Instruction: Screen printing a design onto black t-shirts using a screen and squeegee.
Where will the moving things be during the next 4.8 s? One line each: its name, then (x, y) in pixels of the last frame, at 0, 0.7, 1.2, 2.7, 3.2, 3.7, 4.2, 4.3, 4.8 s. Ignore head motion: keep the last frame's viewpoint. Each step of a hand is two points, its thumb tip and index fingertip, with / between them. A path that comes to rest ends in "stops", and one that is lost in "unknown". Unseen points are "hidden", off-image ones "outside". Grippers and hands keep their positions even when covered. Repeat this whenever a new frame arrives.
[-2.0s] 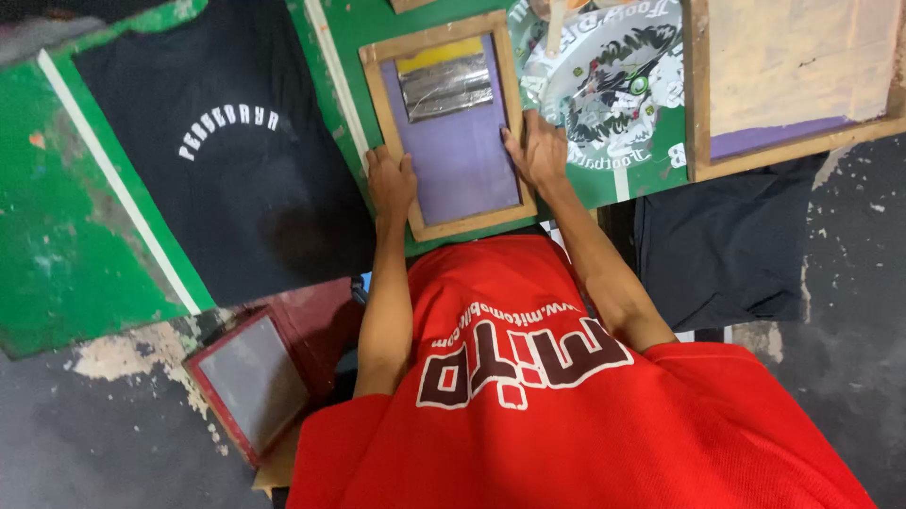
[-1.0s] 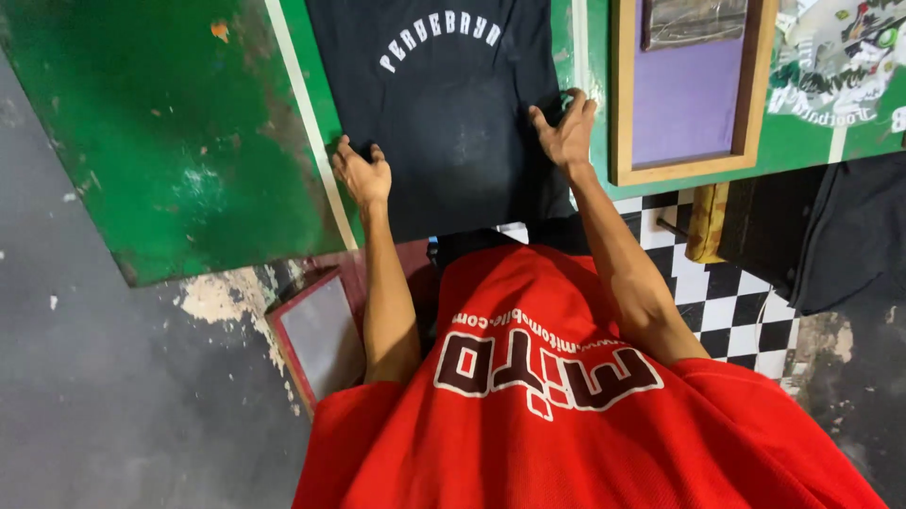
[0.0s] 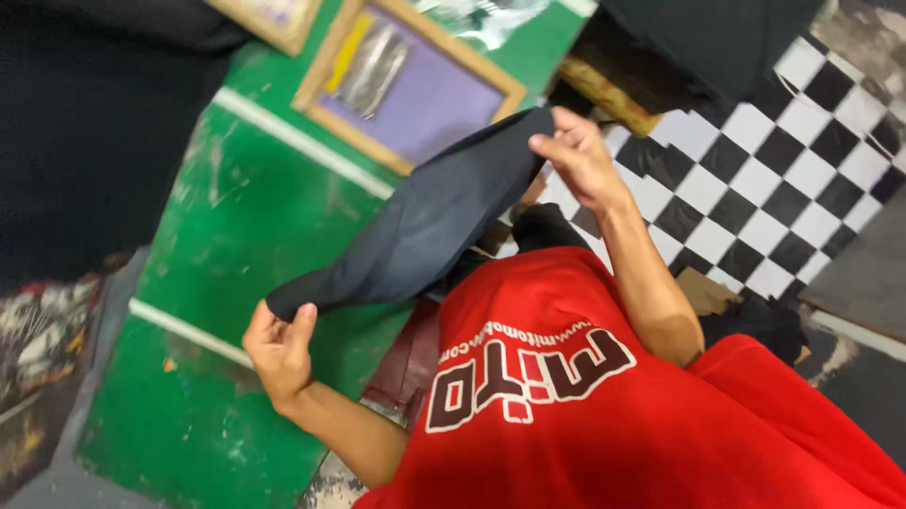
black t-shirt with white arched lettering: (425, 219) (756, 109) (717, 33) hidden hidden hidden hidden hidden hidden
pile of black t-shirts: (701, 42) (701, 42) hidden (646, 2) (641, 66) (575, 154) (396, 315) (376, 342) (367, 484)
left hand: (309, 307)/(297, 292) (543, 87)/(549, 86) (628, 0)/outside (594, 22)/(587, 23) (595, 41)/(581, 36) (500, 250)/(482, 237) (382, 428)/(366, 415) (365, 448)/(347, 437) (257, 482)/(241, 476)
right hand: (530, 141)/(528, 123) (814, 201)/(824, 187) (768, 67)/(767, 89) outside (701, 94)/(701, 34) (695, 282)/(665, 250) (476, 366)/(436, 400) (444, 376)/(399, 407) outside

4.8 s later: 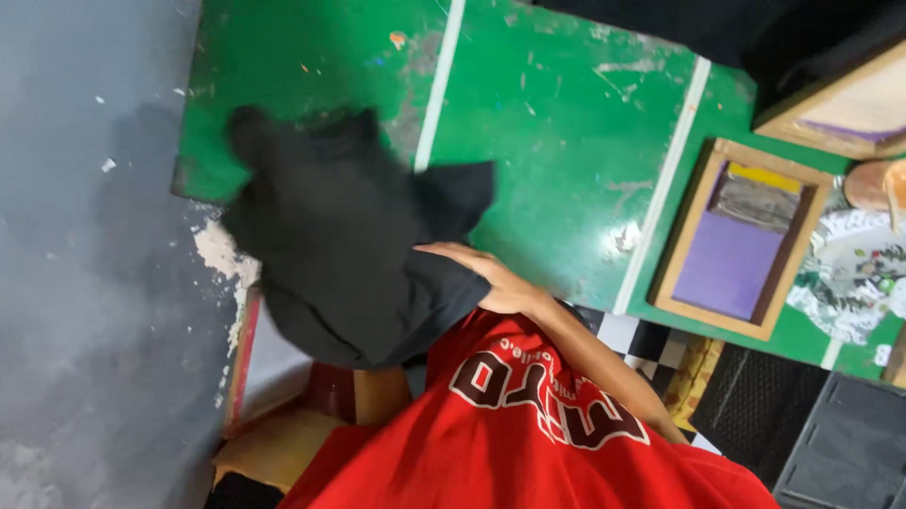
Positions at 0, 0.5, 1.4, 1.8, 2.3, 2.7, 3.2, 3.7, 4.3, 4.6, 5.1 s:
pile of black t-shirts: (354, 240) (314, 109) (315, 95) (359, 55) stops
black t-shirt with white arched lettering: hidden hidden hidden (511, 154) (526, 137) (532, 151) (566, 188) (570, 183) (595, 120) (581, 124) (579, 135)
left hand: (354, 115)/(351, 91) (324, 49)/(278, 45) (373, 90)/(348, 73) (459, 176)/(471, 120) (436, 199)/(427, 178) (492, 177)/(481, 139) (560, 220)/(569, 200) (541, 133)/(543, 130) (594, 162)/(579, 99) (510, 40)/(511, 50) (554, 62)/(558, 65)
right hand: (446, 283)/(420, 251) (428, 118)/(425, 132) (485, 223)/(493, 199) (535, 188)/(531, 183) (581, 196)/(592, 182) (557, 240)/(557, 207) (570, 224)/(581, 202) (560, 219)/(568, 221) (636, 116)/(695, 52) (595, 177)/(635, 99) (533, 173)/(538, 149)

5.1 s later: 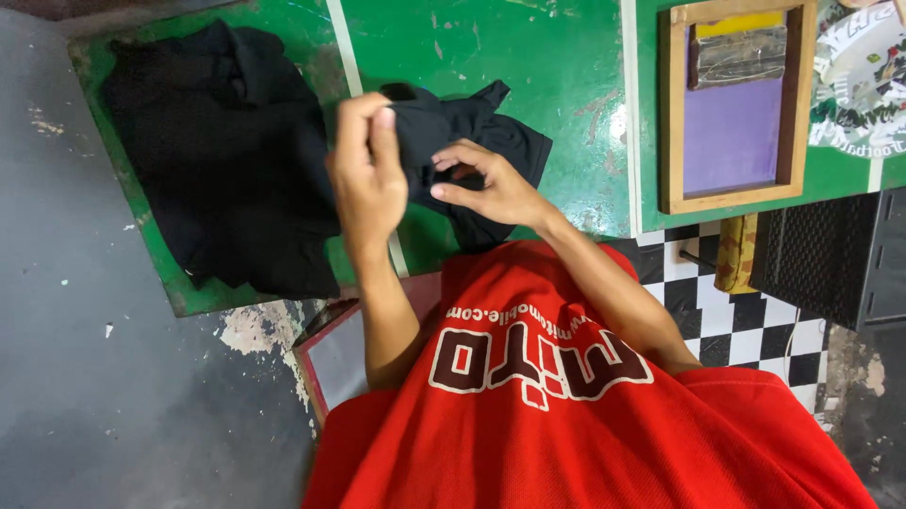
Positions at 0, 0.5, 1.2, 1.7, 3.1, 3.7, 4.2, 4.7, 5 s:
black t-shirt with white arched lettering: (456, 148) (458, 153) (441, 157) (438, 175) (449, 157) (477, 171) (465, 167) (485, 133) (498, 132)
left hand: (380, 116)/(389, 109) (376, 121)/(396, 116) (454, 191)/(447, 173) (403, 201)/(410, 202) (352, 97)/(342, 143) (413, 133)/(408, 137) (403, 81)/(409, 57) (488, 147)/(430, 84) (477, 164)/(462, 149)
right hand: (437, 194)/(431, 165) (446, 188)/(441, 164) (449, 183)/(444, 182) (476, 197)/(486, 204) (484, 178)/(504, 192) (505, 167)/(496, 169) (496, 175)/(536, 190) (488, 176)/(500, 49) (506, 172)/(523, 45)

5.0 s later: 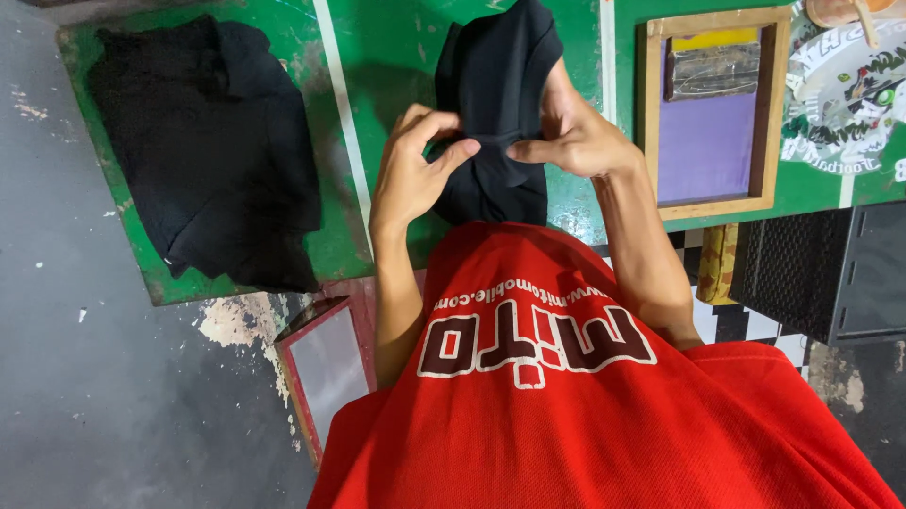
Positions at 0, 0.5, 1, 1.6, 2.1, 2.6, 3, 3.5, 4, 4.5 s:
black t-shirt with white arched lettering: (495, 113) (504, 104) (501, 109) (483, 129) (490, 135) (480, 127) (474, 133) (492, 135) (497, 142) (481, 144)
left hand: (475, 143)/(461, 130) (502, 163)/(476, 117) (447, 125)/(448, 122) (450, 136)/(461, 137) (448, 145)/(456, 137) (429, 163)/(433, 155) (399, 162)/(376, 138) (412, 181)/(423, 143) (425, 187)/(431, 179) (444, 159)/(443, 152)
right hand: (503, 153)/(520, 28) (518, 156)/(552, 23) (517, 100)/(537, 13) (537, 103)/(533, 159) (539, 103)/(527, 88) (484, 112)/(495, 108) (520, 120)/(523, 129) (542, 156)/(543, 122) (531, 158)/(544, 165) (510, 141)/(517, 140)

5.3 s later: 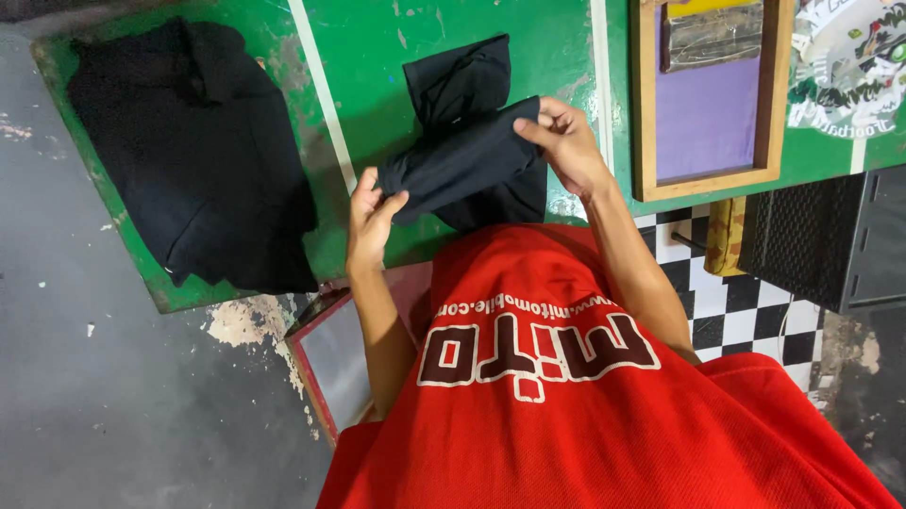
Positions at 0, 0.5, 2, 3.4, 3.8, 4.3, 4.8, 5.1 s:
black t-shirt with white arched lettering: (467, 146) (470, 126) (477, 142) (485, 136) (470, 109) (466, 137) stops
left hand: (405, 190)/(397, 172) (478, 183)/(477, 160) (455, 163)/(454, 165) (497, 215)/(494, 152) (450, 161)/(453, 95) (393, 159)/(411, 153) (370, 191)/(394, 156) (466, 186)/(437, 124)
right hand: (524, 128)/(526, 119) (475, 178)/(476, 173) (503, 127)/(502, 118) (552, 89)/(560, 70) (522, 112)/(487, 125) (519, 95)/(511, 97) (466, 171)/(453, 142) (460, 147)/(473, 163)

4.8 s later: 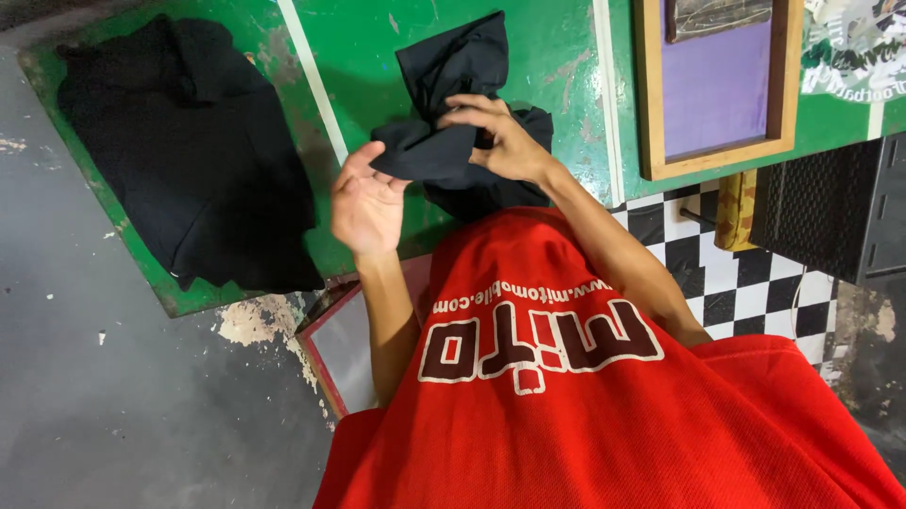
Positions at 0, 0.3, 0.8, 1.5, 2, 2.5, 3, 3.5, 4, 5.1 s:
black t-shirt with white arched lettering: (453, 127) (454, 121) (455, 131) (438, 120) (408, 72) (411, 107) (435, 140) (447, 138) (445, 118) (479, 87)
left hand: (356, 182)/(378, 144) (454, 172)/(421, 108) (365, 150)/(376, 149) (420, 130)/(419, 119) (445, 148)/(441, 127) (468, 215)/(466, 210) (472, 199)/(479, 190) (409, 157)/(411, 135) (420, 143)/(429, 137) (411, 147)/(417, 134)
right hand: (456, 156)/(441, 126) (446, 132)/(460, 148) (475, 148)/(471, 142) (460, 154)/(475, 106) (414, 50)/(395, 2) (473, 214)/(467, 198) (506, 183)/(503, 176) (494, 82)/(533, 102) (511, 118)/(535, 123) (488, 151)/(491, 123)

